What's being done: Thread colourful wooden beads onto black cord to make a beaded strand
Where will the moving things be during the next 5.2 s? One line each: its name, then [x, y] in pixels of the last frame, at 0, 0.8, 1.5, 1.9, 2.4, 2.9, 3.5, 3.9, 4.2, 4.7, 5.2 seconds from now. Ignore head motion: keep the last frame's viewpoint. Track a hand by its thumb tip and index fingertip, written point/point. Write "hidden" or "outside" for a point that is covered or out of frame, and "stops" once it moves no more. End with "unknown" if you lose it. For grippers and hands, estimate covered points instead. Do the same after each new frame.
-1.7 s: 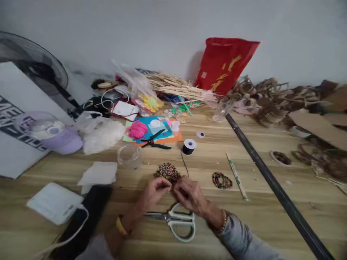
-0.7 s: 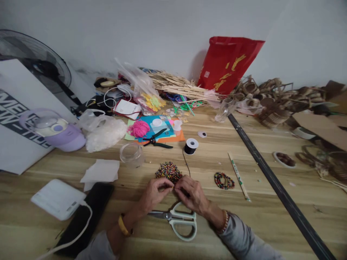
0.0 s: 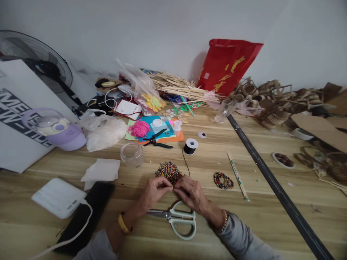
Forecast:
left hand: [172, 189]/[171, 189] [175, 190]/[172, 193] [173, 188]/[171, 191] [173, 189]/[173, 189] [171, 188]/[172, 191] [167, 182]/[168, 185] [166, 186]/[168, 189] [167, 186]/[168, 190] [167, 186]/[168, 189] [168, 185]/[169, 190] [168, 183]/[169, 189]

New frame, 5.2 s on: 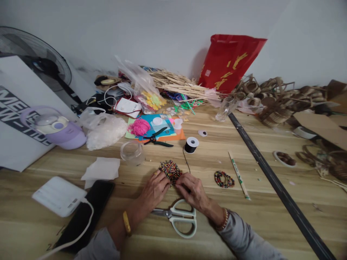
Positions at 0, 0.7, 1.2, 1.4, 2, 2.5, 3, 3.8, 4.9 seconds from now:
left hand: [169, 182]/[169, 187] [171, 185]/[171, 184] [173, 186]/[171, 185] stops

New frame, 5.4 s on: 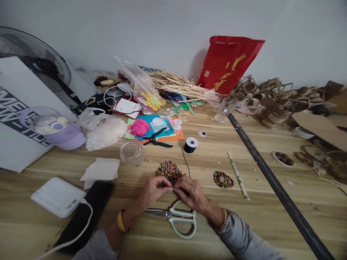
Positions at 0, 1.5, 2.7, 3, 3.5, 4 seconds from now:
right hand: [176, 190]/[174, 191] [177, 189]/[176, 190] [175, 192]/[175, 192] [177, 189]/[176, 191] [183, 177]/[185, 179] [174, 193]/[176, 196]

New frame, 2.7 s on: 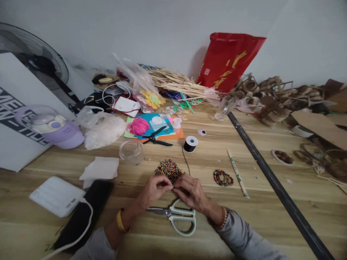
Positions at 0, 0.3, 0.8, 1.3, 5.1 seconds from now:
right hand: [175, 191]/[174, 191] [176, 188]/[175, 190] [183, 176]/[185, 178] [174, 192]/[175, 194] [178, 186]/[178, 189]

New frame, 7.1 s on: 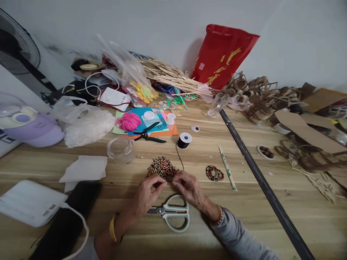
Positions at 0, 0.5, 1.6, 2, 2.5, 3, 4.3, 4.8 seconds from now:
black cord: [183, 166] [184, 161] stops
left hand: [165, 183]/[165, 187] [161, 175]/[156, 160] [165, 182]/[160, 161] [165, 179]/[160, 160] [166, 173]/[171, 167] [174, 172]/[175, 172] [149, 160]/[152, 159] [139, 168]/[144, 168]
right hand: [174, 182]/[174, 184] [186, 168]/[186, 171] [185, 167]/[185, 170] [183, 168]/[184, 171] stops

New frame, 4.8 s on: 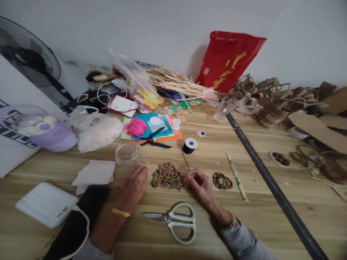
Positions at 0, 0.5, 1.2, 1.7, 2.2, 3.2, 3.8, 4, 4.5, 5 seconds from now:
black cord: [188, 167] [188, 167] [188, 175] [186, 173] [186, 174] [186, 174] [185, 171] stops
left hand: [145, 173]/[150, 174] [145, 175]/[150, 165] [174, 193]/[172, 200] [172, 193]/[171, 200] [171, 190]/[169, 197] [171, 191]/[170, 196] [165, 188]/[168, 191] [166, 191]/[169, 195] [169, 188]/[170, 193] [170, 189]/[170, 192]
right hand: [188, 176]/[189, 179] [187, 176]/[188, 180] [178, 197]/[178, 200] [183, 190]/[181, 191] [176, 195]/[177, 194] [177, 194]/[176, 196] [181, 186]/[180, 190] [182, 184]/[182, 188] stops

